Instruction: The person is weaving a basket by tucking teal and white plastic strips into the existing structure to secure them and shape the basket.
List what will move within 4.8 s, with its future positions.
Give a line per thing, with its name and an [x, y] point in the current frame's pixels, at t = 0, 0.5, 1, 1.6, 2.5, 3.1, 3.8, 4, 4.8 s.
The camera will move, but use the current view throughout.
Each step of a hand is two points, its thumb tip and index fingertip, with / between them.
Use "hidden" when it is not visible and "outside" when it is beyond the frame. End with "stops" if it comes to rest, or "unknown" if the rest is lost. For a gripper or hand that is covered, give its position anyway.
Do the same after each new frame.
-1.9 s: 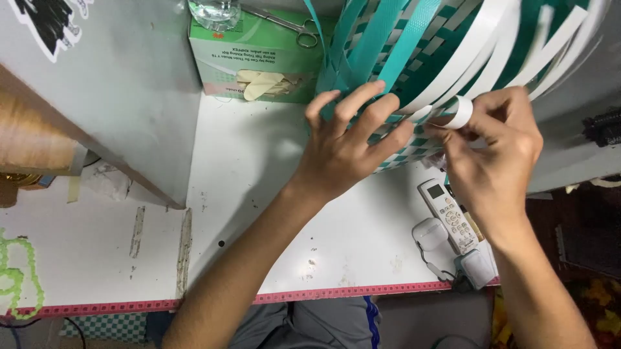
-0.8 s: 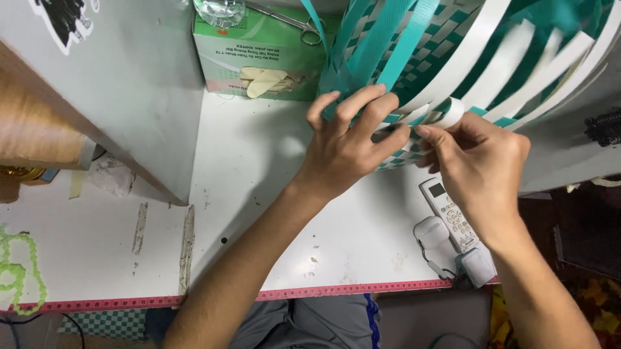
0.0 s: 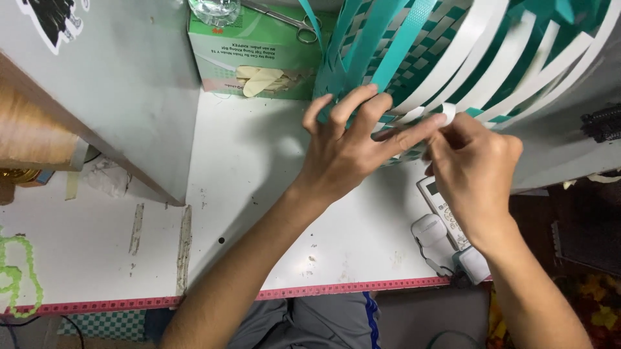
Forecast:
teal and white woven basket: [441, 70] [436, 67] [445, 64] [438, 73] [441, 79] [436, 77] [431, 77] [427, 80] [446, 72]
white plastic strip: [447, 113] [427, 125] [423, 123] [403, 125] [379, 146] [381, 127] [378, 124] [377, 124] [387, 135]
left hand: [415, 109]/[442, 111] [400, 104]/[438, 102] [423, 107]/[433, 87] [388, 124]/[405, 128] [374, 122]/[389, 126] [386, 94]/[387, 120] [365, 101]/[406, 87] [369, 90]/[385, 108] [380, 87]/[394, 110]
right hand: [434, 121]/[431, 148] [390, 161]/[386, 154] [377, 159]/[374, 177] [369, 162]/[362, 178] [366, 158]/[355, 178] [365, 133]/[357, 168] [363, 133]/[364, 162] [359, 132]/[362, 162] [437, 113]/[448, 95]

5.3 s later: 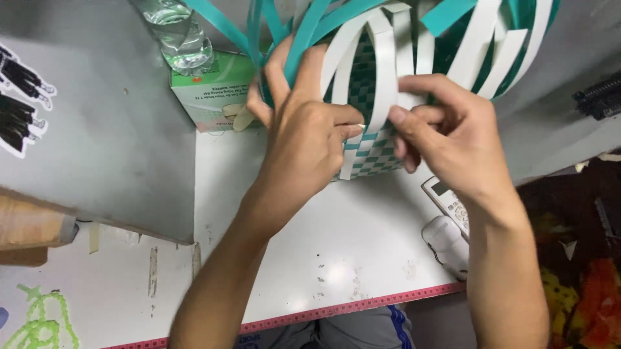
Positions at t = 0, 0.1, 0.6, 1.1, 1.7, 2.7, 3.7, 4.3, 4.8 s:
teal and white woven basket: [393, 82] [393, 83] [396, 88] [394, 91] [399, 90] [396, 93] stops
white plastic strip: [385, 78] [403, 83] [403, 158] [402, 153] [401, 147] [424, 145] [417, 146] [429, 160] [421, 160]
left hand: [337, 123]/[352, 145] [344, 124]/[355, 144] [383, 130]/[364, 133] [369, 130]/[367, 147] [370, 134]/[367, 150] [369, 140]/[369, 153] [370, 144]/[370, 150] [359, 154]/[362, 161] [360, 155]/[365, 160]
right hand: [391, 113]/[392, 92] [394, 116]/[403, 110] [414, 145]/[389, 144] [400, 159]/[396, 154] [388, 163]/[393, 174] [416, 157]/[416, 154] [411, 157]/[409, 157] [428, 165]/[426, 167] [403, 178]/[408, 178]

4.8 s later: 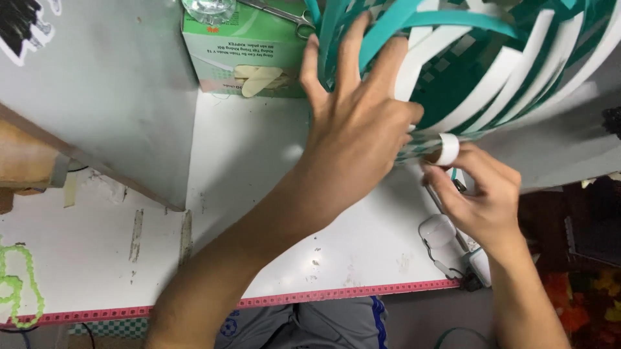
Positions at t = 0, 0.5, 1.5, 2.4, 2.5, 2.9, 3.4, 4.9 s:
teal and white woven basket: [446, 73] [462, 71] [455, 74] [455, 77] [455, 80] [454, 78] [451, 79] [438, 81]
white plastic strip: [447, 148] [446, 159] [460, 164] [459, 162] [451, 163] [448, 161] [448, 157] [448, 152]
left hand: [389, 133]/[397, 138] [419, 149]/[408, 146] [423, 175]/[404, 167] [415, 176]/[403, 165] [419, 177]/[401, 166] [398, 146]/[404, 161] [394, 149]/[401, 164] [383, 145]/[405, 158]
right hand: [425, 165]/[431, 165] [424, 178]/[422, 171] [450, 176]/[458, 182] [433, 174]/[434, 168] [431, 174]/[430, 173] [431, 173]/[452, 160] [447, 164]/[443, 165] [429, 171]/[430, 169]

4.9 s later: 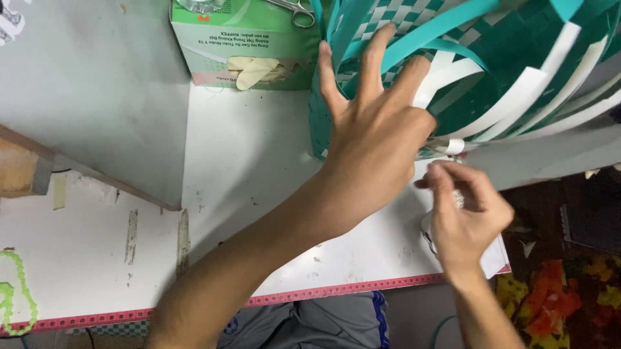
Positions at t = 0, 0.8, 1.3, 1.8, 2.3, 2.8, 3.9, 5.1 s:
teal and white woven basket: [446, 73] [463, 68] [462, 61] [445, 73] [451, 72] [450, 73] [444, 75] [449, 70]
white plastic strip: [454, 146] [429, 138] [415, 132] [407, 116] [405, 117] [405, 117] [403, 120] [399, 126]
left hand: [388, 141]/[411, 154] [392, 127]/[407, 145] [444, 118]/[406, 126] [422, 89]/[394, 89] [421, 95]/[405, 79] [416, 92]/[385, 106] [426, 105]/[407, 87] [380, 98]/[383, 87]
right hand: [435, 166]/[436, 164] [400, 148]/[392, 168] [397, 137]/[390, 156] [392, 137]/[389, 155] [389, 137]/[383, 158] [386, 137]/[377, 150] [383, 138]/[378, 156] [355, 152]/[351, 179]

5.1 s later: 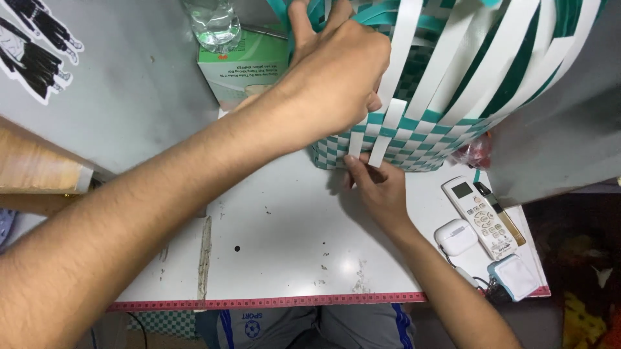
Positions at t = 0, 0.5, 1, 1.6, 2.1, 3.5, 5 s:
white plastic strip: [356, 142] [362, 134] [363, 129] [364, 131] [366, 131] [364, 128] [359, 137]
left hand: [362, 108]/[360, 97] [300, 95]/[354, 90] [306, 87]/[375, 35] [310, 103]/[376, 54] [330, 98]/[345, 115] [321, 106]/[321, 100] [314, 72]/[347, 87]
right hand: [349, 158]/[348, 184] [357, 148]/[352, 177] [358, 147]/[351, 169] [357, 144]/[358, 163] [361, 141]/[361, 161] [358, 142]/[359, 164] [335, 135]/[335, 156]

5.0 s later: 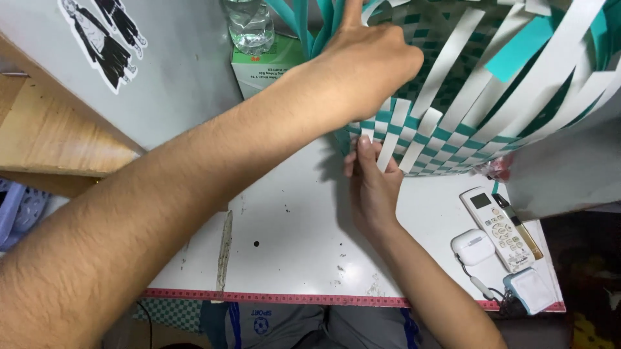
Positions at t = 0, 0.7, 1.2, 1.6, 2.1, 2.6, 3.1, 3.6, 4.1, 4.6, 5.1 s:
teal and white woven basket: [456, 82] [447, 85] [459, 92] [462, 92] [464, 94] [459, 97] [456, 85] [401, 115] [397, 107] [402, 102] [402, 98]
white plastic strip: [390, 143] [390, 143] [390, 143] [390, 143] [397, 137] [397, 144] [391, 153] [398, 177] [398, 166] [404, 163] [415, 144]
left hand: [348, 77]/[379, 92] [341, 80]/[372, 93] [361, 88]/[394, 91] [375, 81]/[400, 90] [362, 83]/[390, 99] [396, 121]/[404, 125] [386, 118]/[395, 125] [394, 150]/[385, 120] [396, 138]/[387, 112] [396, 142]/[391, 107] [403, 134]/[391, 102]
right hand: [364, 138]/[362, 158] [357, 132]/[349, 143] [365, 137]/[360, 153] [369, 140]/[359, 151] [387, 148]/[369, 175] [387, 147]/[374, 173] [383, 157]/[373, 184] [391, 209]/[379, 227] [388, 183]/[395, 199] [407, 189]/[419, 199] [417, 149]/[417, 154]

